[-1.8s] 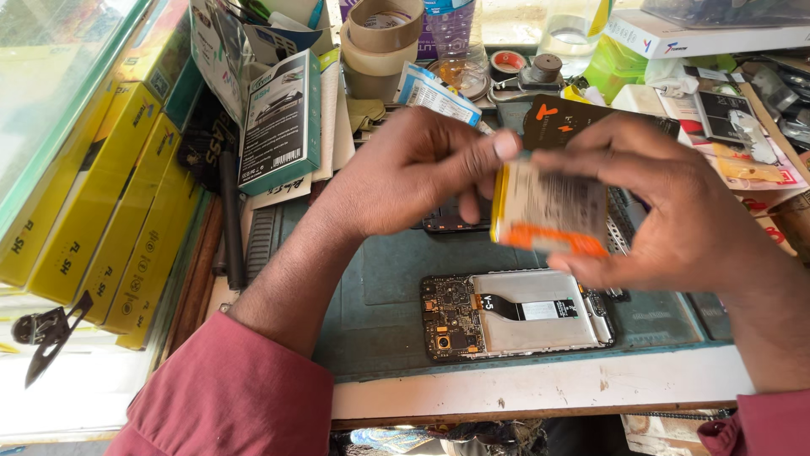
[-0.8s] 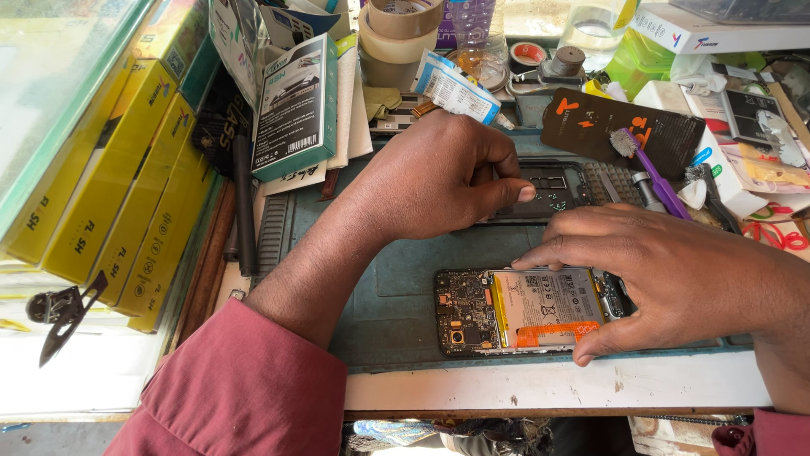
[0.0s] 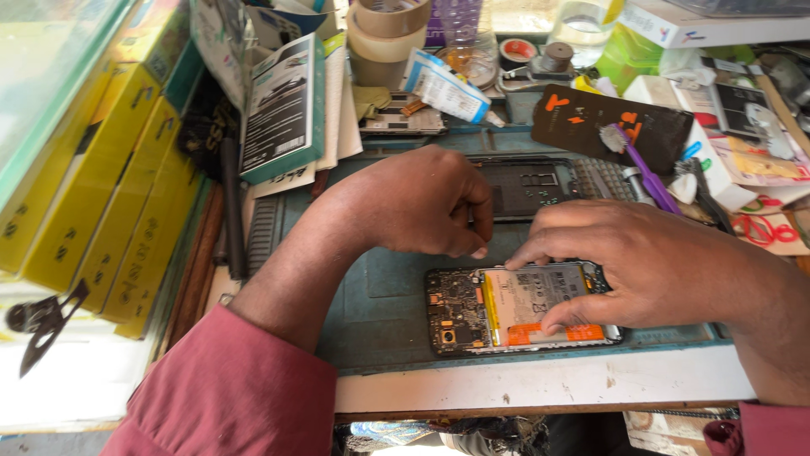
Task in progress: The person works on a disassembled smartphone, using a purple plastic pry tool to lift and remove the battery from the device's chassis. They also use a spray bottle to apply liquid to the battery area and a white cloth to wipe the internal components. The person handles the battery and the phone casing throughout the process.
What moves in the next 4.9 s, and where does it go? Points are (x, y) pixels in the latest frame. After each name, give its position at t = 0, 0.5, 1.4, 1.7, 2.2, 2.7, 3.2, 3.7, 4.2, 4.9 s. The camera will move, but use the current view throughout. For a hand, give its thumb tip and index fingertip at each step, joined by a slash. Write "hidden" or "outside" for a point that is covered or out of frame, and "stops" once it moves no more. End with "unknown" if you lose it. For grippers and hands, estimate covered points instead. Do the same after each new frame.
phone battery with orange pull tab: (540, 305) (543, 305) (543, 303) (544, 303) (546, 304) (542, 305) (544, 303) (526, 304) stops
opened smartphone with exposed circuit board: (524, 308) (524, 308) (524, 308) (524, 308) (524, 308) (524, 308) (524, 308) (524, 308) (524, 308) (509, 299)
left hand: (472, 252)/(475, 238) (477, 261)/(480, 251) (475, 278)/(478, 259) (474, 278)/(464, 256) (465, 264)/(465, 254) (473, 284)/(479, 250) (482, 240)/(479, 241) (445, 413)/(438, 399) (460, 432)/(455, 375) (460, 432)/(453, 377)
right hand: (546, 331)/(521, 272) (586, 252)/(570, 245) (570, 282)/(551, 260) (570, 283)/(554, 259) (568, 284)/(557, 263) (571, 286)/(555, 261) (569, 282)/(555, 255) (621, 180)/(625, 163) (533, 370)/(523, 349) (519, 349)/(508, 288)

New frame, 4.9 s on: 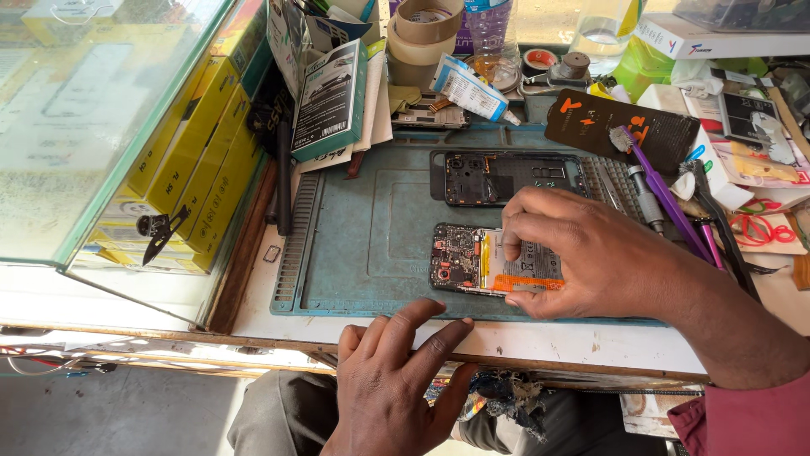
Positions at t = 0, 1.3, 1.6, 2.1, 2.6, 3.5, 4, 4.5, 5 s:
phone battery with orange pull tab: (526, 263) (515, 255) (496, 246) stops
opened smartphone with exposed circuit board: (514, 261) (508, 254) (493, 249) stops
left hand: (466, 372)/(462, 324) (508, 398)/(484, 304) (508, 397)/(482, 307) (506, 397)/(481, 304) (504, 395)/(483, 302) (481, 369)/(485, 289) (484, 367)/(494, 293) (493, 366)/(493, 289) (497, 384)/(498, 283)
right hand: (520, 303)/(513, 251) (520, 304)/(498, 268) (508, 295)/(484, 270) (507, 295)/(480, 263) (503, 295)/(475, 259) (534, 287)/(480, 264) stops

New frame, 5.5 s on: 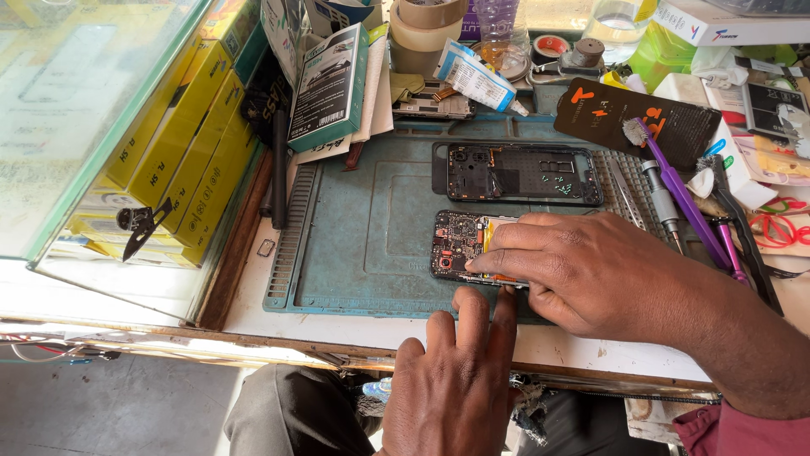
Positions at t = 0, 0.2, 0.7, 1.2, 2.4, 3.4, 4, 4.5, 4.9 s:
left hand: (505, 395)/(499, 289) (508, 394)/(497, 291) (505, 384)/(498, 281) (506, 387)/(496, 285) (527, 414)/(497, 292) stops

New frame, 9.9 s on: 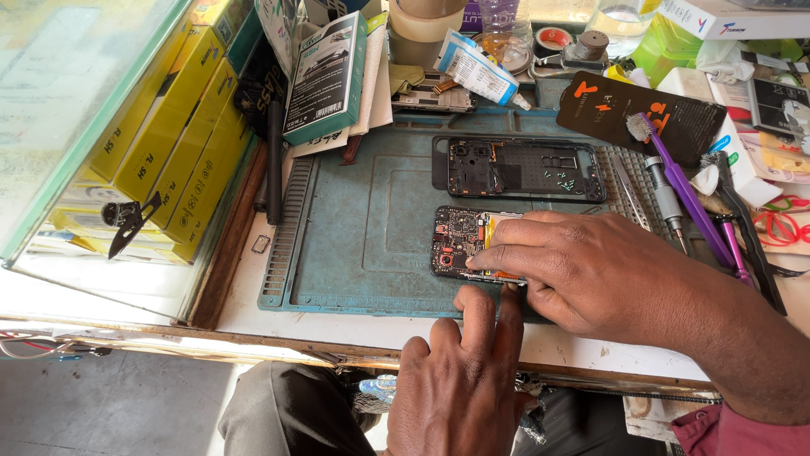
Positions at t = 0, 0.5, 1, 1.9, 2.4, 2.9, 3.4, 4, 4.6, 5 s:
opened smartphone with exposed circuit board: (496, 244) (496, 244) (496, 244) (505, 203) (508, 194) stops
left hand: (528, 416)/(499, 289) (524, 411)/(508, 292) (520, 398)/(499, 303) (519, 390)/(492, 304) (520, 383)/(491, 302) (517, 383)/(490, 304) (518, 386)/(492, 302) (521, 393)/(492, 302) stops
right hand: (535, 286)/(481, 259) (531, 286)/(476, 259) (537, 303)/(521, 227) (561, 204)/(547, 188) (569, 182)/(558, 174) (569, 181)/(562, 172) (569, 182)/(562, 172) (570, 182)/(560, 173) (572, 185)/(560, 175) (572, 192)/(560, 178)

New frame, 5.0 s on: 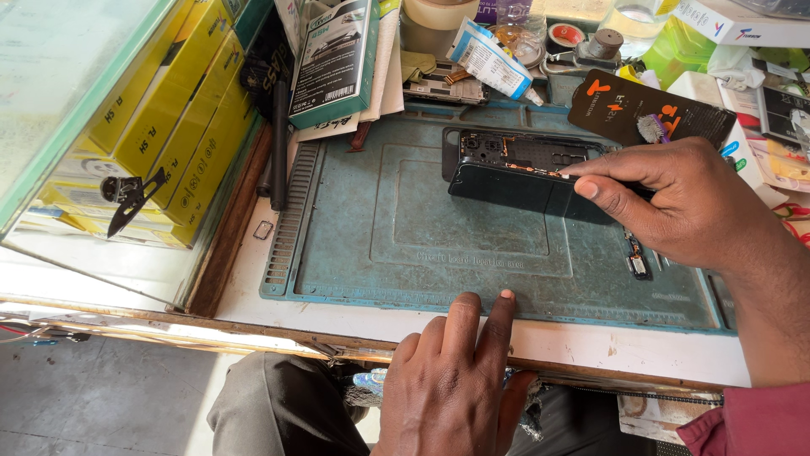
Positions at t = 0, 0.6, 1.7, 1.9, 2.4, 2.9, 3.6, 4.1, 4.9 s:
phone battery with orange pull tab: hidden hidden hidden hidden hidden (554, 244) (549, 248) (518, 240) (518, 240)
opened smartphone with exposed circuit board: (537, 191) (537, 196) (539, 196) (539, 197) (540, 199) (535, 240) (530, 242) (514, 240) (514, 240)
right hand: (586, 193)/(573, 179) (585, 199)/(573, 182) (585, 202)/(572, 183) (579, 205)/(575, 188) (579, 208)/(568, 187) (562, 288)/(562, 241) (546, 290)/(531, 247) (531, 280)/(496, 254) (543, 286)/(499, 262)

